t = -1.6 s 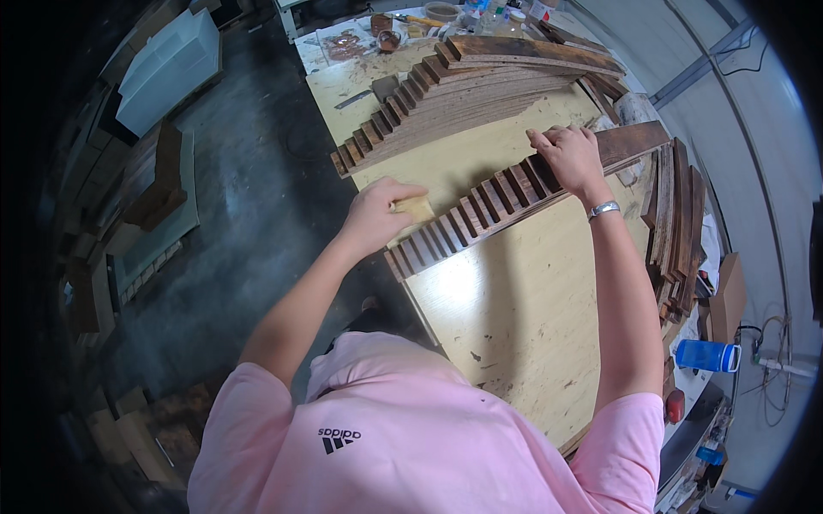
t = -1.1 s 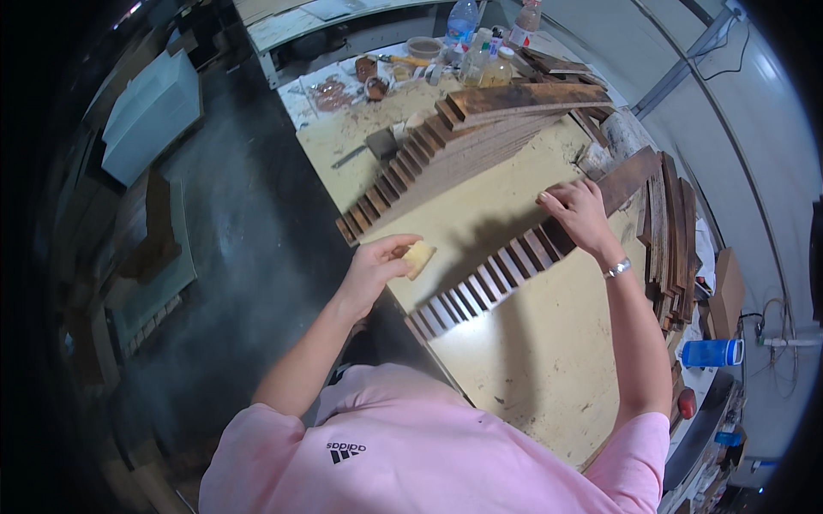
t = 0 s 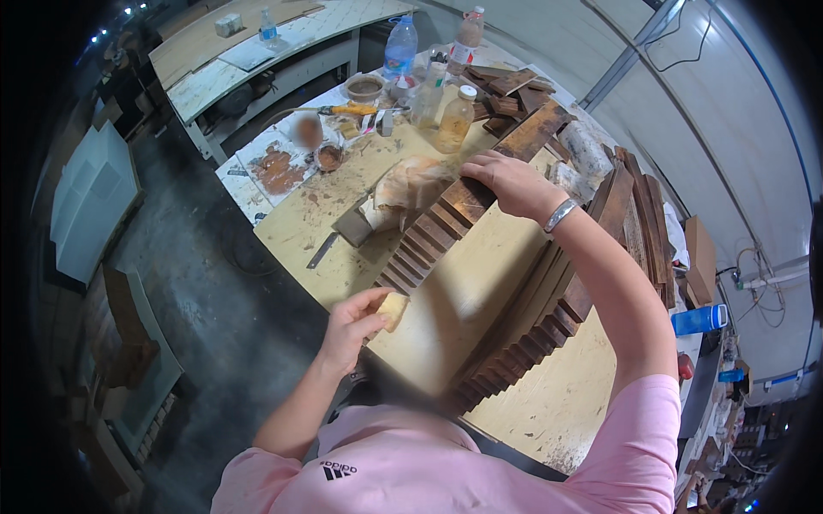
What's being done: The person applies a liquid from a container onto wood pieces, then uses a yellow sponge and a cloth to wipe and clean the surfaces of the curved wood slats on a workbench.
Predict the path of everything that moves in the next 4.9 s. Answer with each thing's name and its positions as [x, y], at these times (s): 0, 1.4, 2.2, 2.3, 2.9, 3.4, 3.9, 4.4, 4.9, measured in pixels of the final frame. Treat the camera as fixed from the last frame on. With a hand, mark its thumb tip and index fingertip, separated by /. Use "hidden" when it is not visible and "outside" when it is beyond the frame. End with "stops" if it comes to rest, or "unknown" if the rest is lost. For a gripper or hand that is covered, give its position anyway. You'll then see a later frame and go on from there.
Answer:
yellow sponge block: [392, 310] [443, 216] [452, 261] [417, 209] [386, 209] [435, 286] [387, 245] [424, 303] [419, 305]
stepped stack of curved wood slats with mottled top: [457, 215] [454, 203] [444, 204] [440, 209] [437, 208] [446, 208] [451, 212] [445, 223] [446, 224]
left hand: [384, 318]/[392, 293] [446, 234]/[443, 198] [437, 253]/[442, 222] [420, 226]/[417, 197] [397, 230]/[395, 200] [425, 288]/[417, 258] [398, 264]/[384, 240] [419, 305]/[409, 279] [408, 307]/[409, 291]
right hand: [502, 187]/[463, 171] [453, 156]/[466, 167] [453, 152]/[467, 163] [454, 152]/[468, 163] [454, 153]/[468, 161] [457, 153]/[469, 163] [463, 150]/[474, 161] [439, 162]/[464, 174] [446, 161]/[466, 169]

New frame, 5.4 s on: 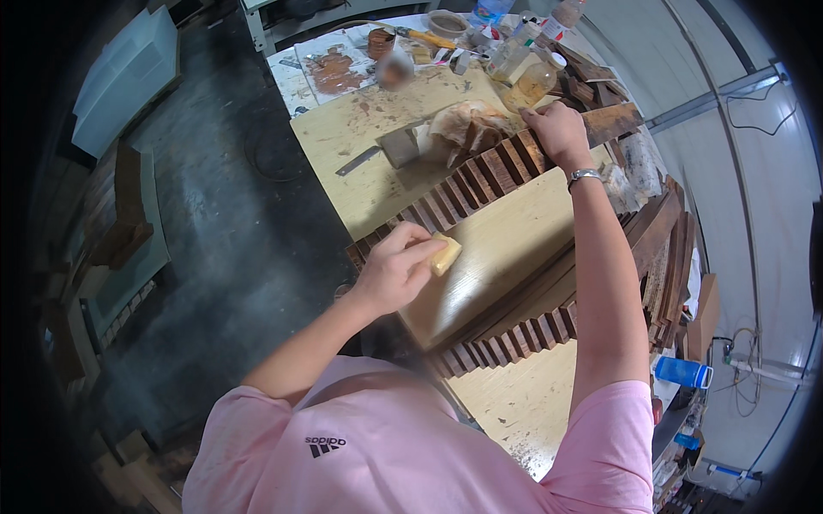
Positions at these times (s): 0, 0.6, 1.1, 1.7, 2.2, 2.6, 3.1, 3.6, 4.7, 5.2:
yellow sponge block: [444, 253] [445, 257] [423, 231] [414, 238] [400, 231] [401, 257] [412, 235] [391, 273] [369, 302] [352, 256]
left hand: [422, 258]/[445, 244] [440, 271]/[439, 249] [423, 243]/[413, 219] [405, 243]/[403, 215] [386, 234]/[394, 211] [397, 267]/[396, 236] [410, 257]/[413, 222] [386, 279]/[386, 250] [362, 305]/[363, 278] [347, 271]/[350, 242]

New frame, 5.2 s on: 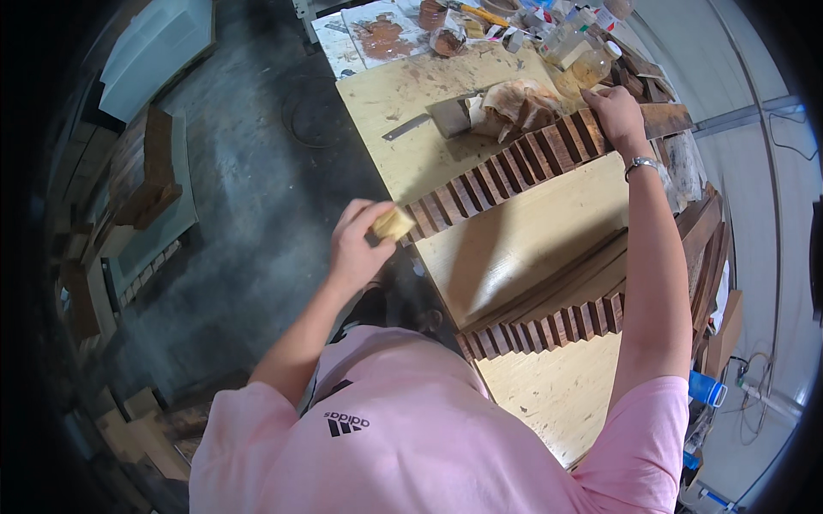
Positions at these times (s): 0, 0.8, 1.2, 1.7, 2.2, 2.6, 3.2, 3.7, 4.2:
yellow sponge block: [392, 224] [392, 193] [397, 175] [430, 170] [471, 157] [481, 129] [506, 108] [532, 104] [551, 108]
stepped stack of curved wood slats with mottled top: [527, 163] [528, 164] [534, 181] [542, 188] [545, 186] [543, 178] [548, 170] [554, 165] [549, 172]
left hand: [386, 238]/[392, 208] [382, 198]/[399, 178] [395, 188]/[413, 167] [422, 176]/[444, 164] [458, 165]/[482, 151] [474, 149]/[491, 131] [501, 130]/[516, 115] [521, 120]/[537, 105] [534, 119]/[550, 103]
right hand: [580, 93]/[593, 107] [582, 93]/[596, 108] [590, 99]/[596, 118] [594, 107]/[600, 127] [593, 111]/[599, 127] [590, 110]/[597, 126] [588, 109]/[599, 128] [584, 110]/[594, 129] [585, 124]/[590, 130]

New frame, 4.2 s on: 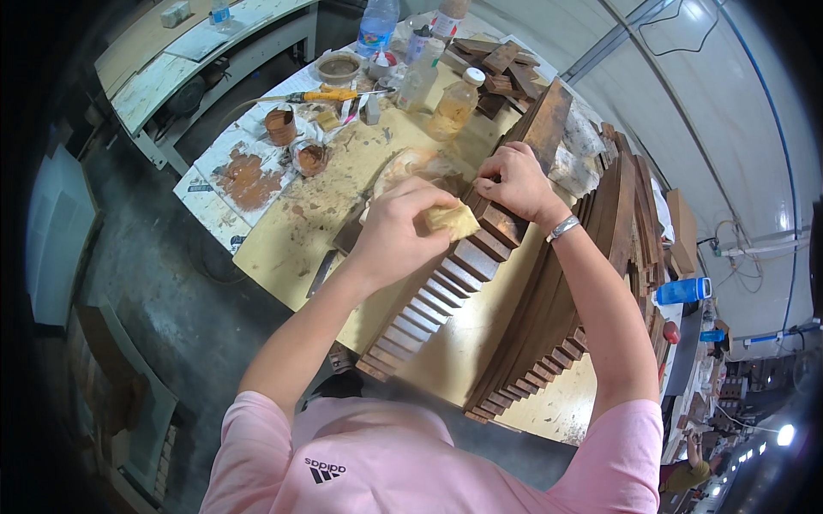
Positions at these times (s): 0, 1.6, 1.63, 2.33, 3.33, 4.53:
yellow sponge block: [453, 221] [376, 332] [360, 328] [246, 209] stops
stained cream cloth: [418, 171] [418, 171] [418, 171] [418, 171] [510, 204] [420, 320]
stepped stack of curved wood slats with mottled top: [469, 251] [468, 253] [465, 250] [471, 247] [441, 279] [467, 224]
left hand: [438, 227]/[446, 201] [369, 335]/[374, 313] [361, 338]/[365, 316] [325, 196]/[323, 185] [480, 233]/[517, 204] [397, 316]/[404, 301]
right hand: [482, 187]/[489, 185] [485, 172]/[488, 173] [483, 169]/[489, 170] [489, 181]/[488, 181] [470, 166]/[481, 168] [492, 213]/[462, 186]

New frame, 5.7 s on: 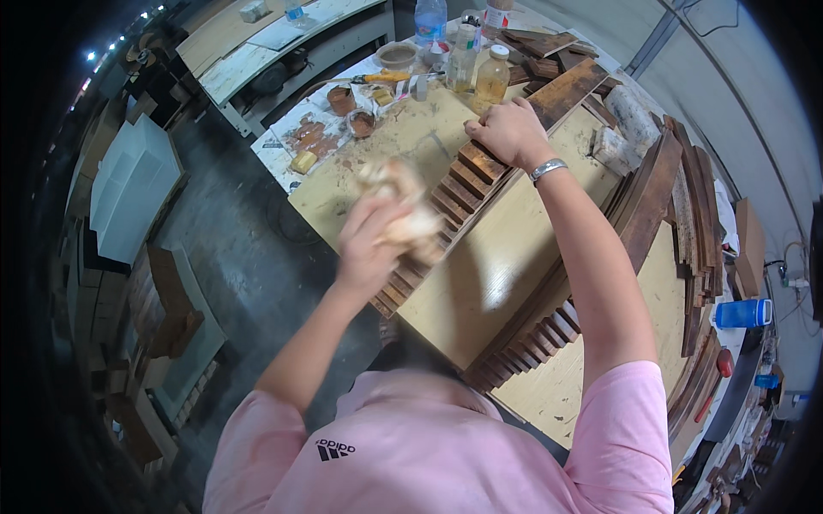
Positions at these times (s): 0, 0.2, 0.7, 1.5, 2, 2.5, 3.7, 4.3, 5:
stained cream cloth: [403, 212] [413, 234] [438, 209] [421, 196] [359, 275] [406, 252] [407, 274] [360, 315] [531, 298]
stepped stack of curved wood slats with mottled top: [465, 184] [465, 183] [473, 174] [465, 183] [455, 195] [456, 196] [458, 193] [453, 197] [498, 177]
stepped stack of dark curved wood slats: [556, 306] [556, 306] [556, 306] [556, 306] [556, 306] [556, 306] [556, 306] [556, 306] [590, 291]
left hand: [396, 234]/[408, 211] [413, 268]/[431, 252] [435, 191]/[430, 183] [417, 172]/[410, 154] [351, 281]/[351, 258] [425, 282]/[412, 231] [395, 318]/[408, 301] [361, 337]/[362, 326] [492, 313]/[515, 268]
right hand: [469, 126]/[489, 141] [464, 126]/[484, 137] [467, 125]/[484, 138] [463, 125]/[484, 136] [464, 124]/[485, 131] [463, 122]/[485, 131] [466, 124]/[488, 133] [464, 122]/[484, 131] [597, 224]/[597, 221]

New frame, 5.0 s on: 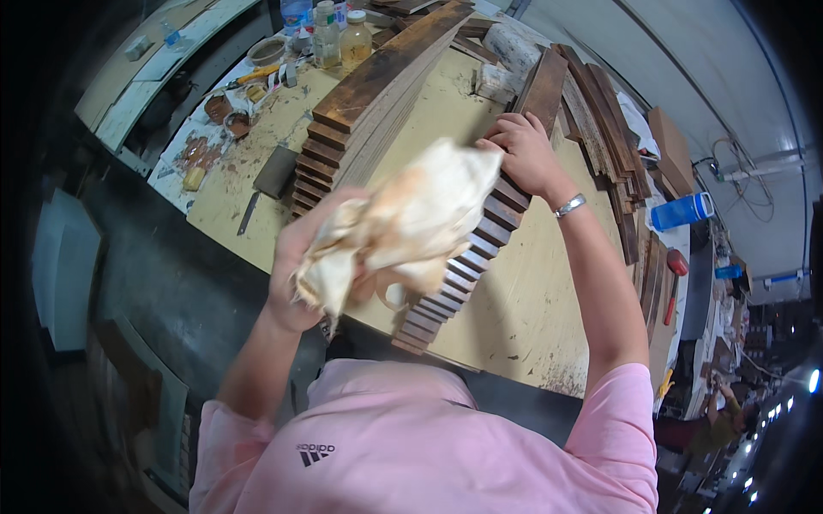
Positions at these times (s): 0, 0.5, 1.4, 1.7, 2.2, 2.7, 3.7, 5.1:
stained cream cloth: [401, 229] [397, 316] [458, 289] [473, 224] [408, 206] [477, 215] [455, 222] [451, 230]
stepped stack of dark curved wood slats: [495, 218] [493, 218] [500, 211] [513, 197] [500, 211] [524, 203] [512, 206] [505, 207]
left hand: [349, 251]/[373, 201] [383, 315]/[380, 303] [482, 309]/[473, 291] [466, 217]/[453, 191] [401, 194]/[396, 174] [471, 200]/[462, 181] [477, 282]/[481, 266] [443, 220]/[435, 206]
right hand: [482, 149]/[485, 148] [460, 140]/[468, 149] stops

